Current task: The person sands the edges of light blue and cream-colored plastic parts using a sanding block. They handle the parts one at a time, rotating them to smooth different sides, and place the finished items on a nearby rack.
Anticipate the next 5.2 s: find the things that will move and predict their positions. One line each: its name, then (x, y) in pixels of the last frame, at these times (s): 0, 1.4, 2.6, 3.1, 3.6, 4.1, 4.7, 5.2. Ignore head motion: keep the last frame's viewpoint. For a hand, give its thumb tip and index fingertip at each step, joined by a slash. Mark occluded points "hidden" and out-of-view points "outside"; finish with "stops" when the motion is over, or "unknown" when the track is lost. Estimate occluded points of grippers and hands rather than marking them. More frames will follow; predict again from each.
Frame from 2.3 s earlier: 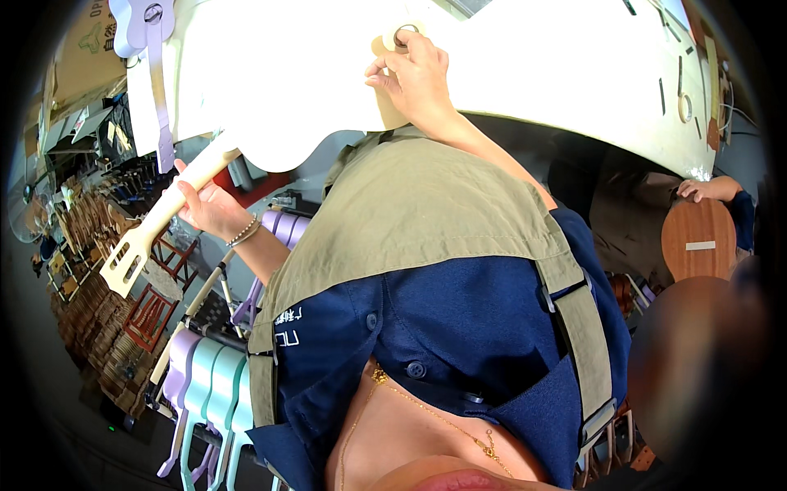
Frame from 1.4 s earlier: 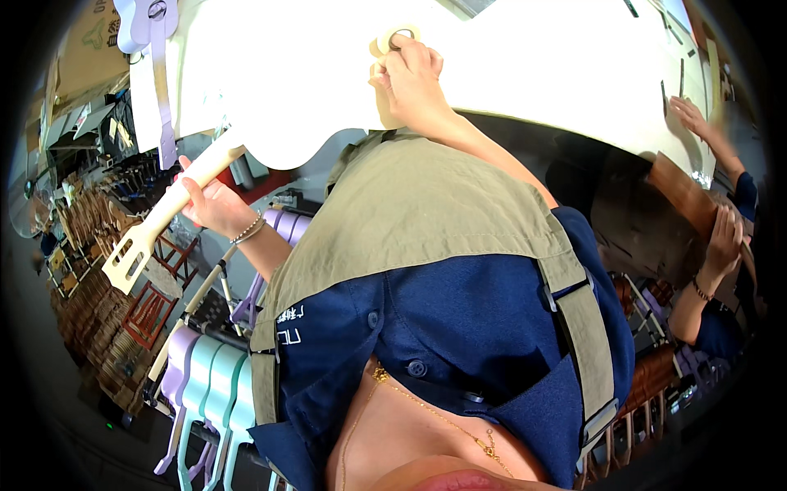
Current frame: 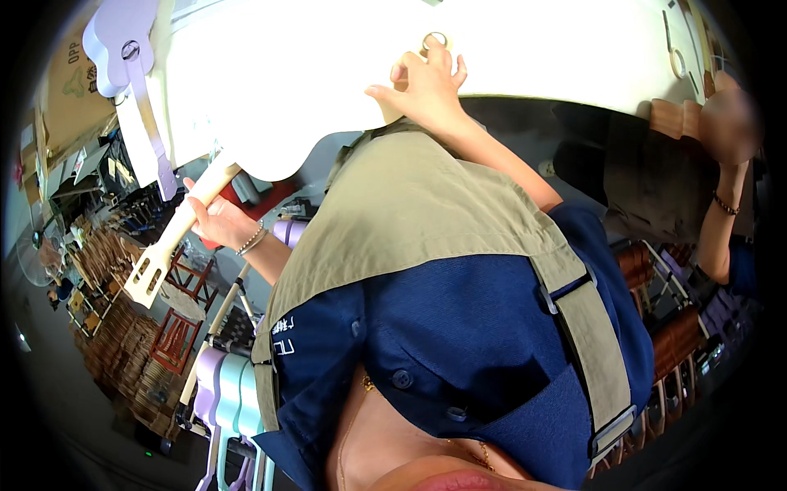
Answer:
cream ukulele: (289, 113) (304, 153) (281, 165) (288, 152) (250, 128) (182, 123) (216, 97) (207, 115)
small masking tape roll: (433, 42) (313, 22) (306, 58) (322, 50) outside (206, 66) (248, 20) outside
left hand: (189, 198)/(183, 196) (241, 190)/(237, 188) (236, 193)/(239, 170) (234, 186)/(238, 165) (179, 217)/(180, 200) (147, 112)/(77, 226) (216, 88)/(198, 85) (187, 107)/(180, 117)
right hand: (372, 93)/(400, 79) (365, 73)/(299, 74) (354, 177)/(295, 111) (365, 162)/(312, 98) (359, 13)/outside (262, 75)/(223, 21) (263, 47)/(233, 22) outside

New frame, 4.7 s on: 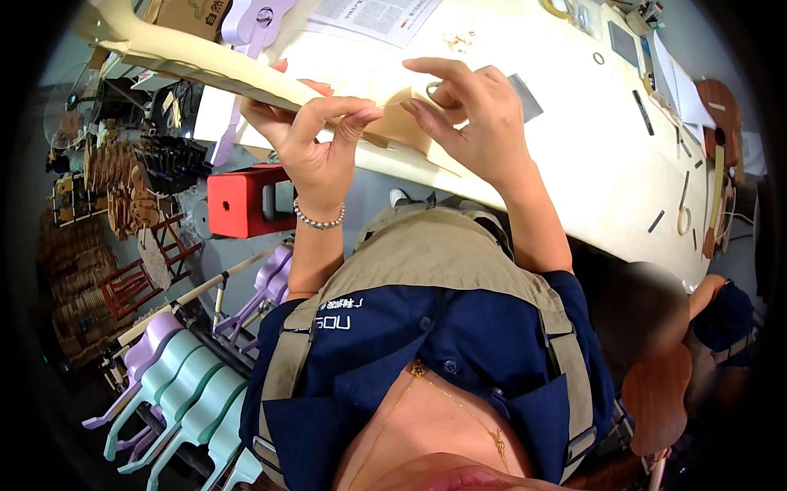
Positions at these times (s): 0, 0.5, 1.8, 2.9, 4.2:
cream ukulele: (375, 120) (359, 127) (349, 195) (340, 202) (348, 195)
small masking tape roll: (437, 93) (483, 58) (439, 127) (389, 146) (554, 162)
left hand: (381, 116)/(366, 103) (350, 111)/(339, 113) (307, 201)/(315, 192) (325, 184)/(336, 179) (280, 196)/(289, 189)
right hand: (415, 108)/(416, 82) (482, 50)/(475, 35) (428, 170)/(432, 165) (380, 211)/(386, 197) (498, 143)/(494, 139)

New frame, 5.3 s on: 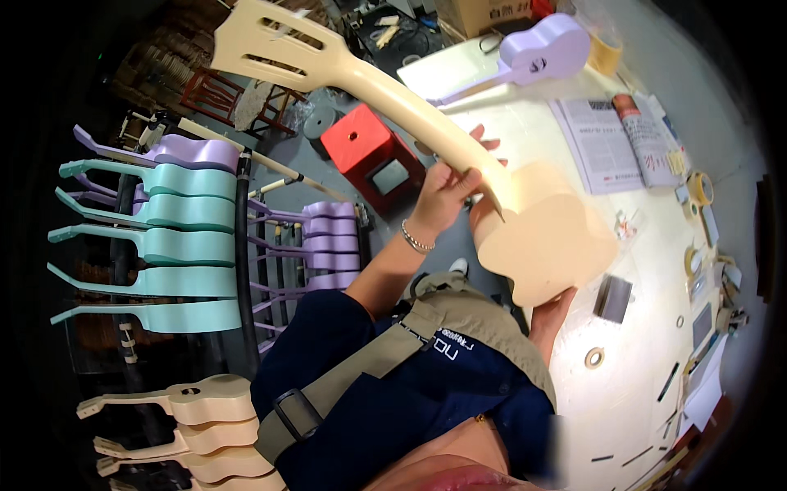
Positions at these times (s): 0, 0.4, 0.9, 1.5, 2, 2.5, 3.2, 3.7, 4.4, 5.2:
cream ukulele: (523, 221) (530, 223) (472, 204) (285, 211) (401, 189) (537, 193) (565, 140) (554, 80) (558, 73) (538, 94)
left hand: (479, 167)/(477, 130) (478, 164)/(483, 129) (397, 158)/(406, 130) (361, 152)/(352, 148) (282, 189)/(279, 149) (330, 160)/(287, 120) (454, 183)/(447, 163) (491, 113)/(485, 101) (500, 106)/(497, 89) (267, 280)/(258, 282)
right hand: (576, 288)/(569, 269) (574, 282)/(563, 262) (554, 247)/(522, 247) (527, 232)/(495, 240) (532, 230)/(490, 232) (563, 245)/(541, 229) (611, 226)/(622, 219) (575, 292)/(575, 287) (564, 303)/(561, 296) (513, 229)/(504, 229)

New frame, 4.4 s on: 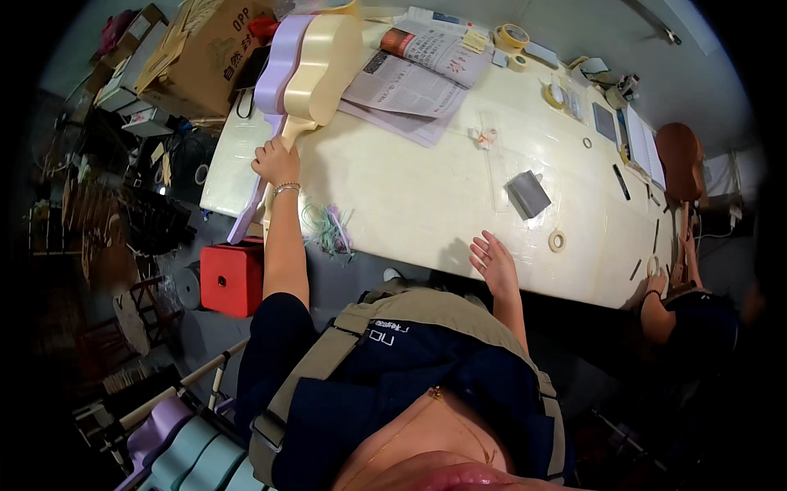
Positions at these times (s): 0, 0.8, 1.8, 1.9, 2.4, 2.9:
cream ukulele: (316, 80) (320, 131) stops
cream ukulele: outside outside outside (373, 479) (394, 282) (393, 235)
left hand: (293, 148)/(278, 137) (304, 460)/(302, 468) outside outside (339, 365)/(330, 336) (323, 266)/(300, 241)
right hand: (493, 238)/(484, 233) (400, 234)/(393, 237) (392, 280)/(387, 282) (396, 284)/(391, 286) (511, 216)/(472, 214) (519, 221)/(483, 213)

